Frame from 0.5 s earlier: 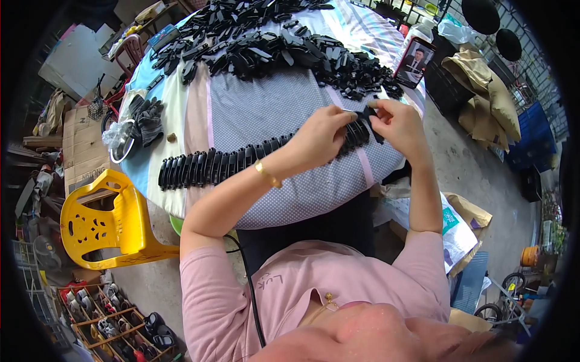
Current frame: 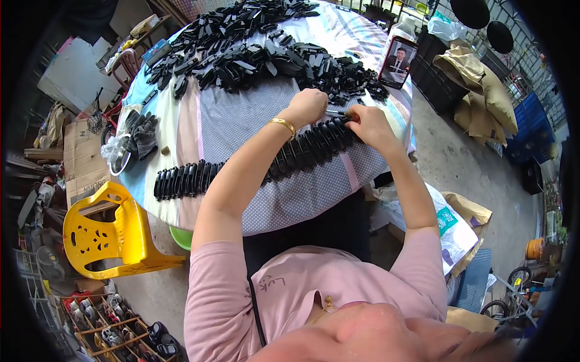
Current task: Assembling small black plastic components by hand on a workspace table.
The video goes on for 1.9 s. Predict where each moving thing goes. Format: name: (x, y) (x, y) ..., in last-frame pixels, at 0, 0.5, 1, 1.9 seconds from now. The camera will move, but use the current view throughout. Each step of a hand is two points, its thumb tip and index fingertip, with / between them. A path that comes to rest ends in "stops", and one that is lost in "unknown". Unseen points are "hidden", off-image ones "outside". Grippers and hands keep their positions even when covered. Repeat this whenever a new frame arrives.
left hand: (317, 110)/(319, 109) (354, 74)/(356, 59) (371, 71)/(367, 76) (355, 70)/(362, 76)
right hand: (350, 125)/(350, 115) (366, 89)/(360, 84) (347, 76)/(341, 90) (339, 78)/(333, 93)

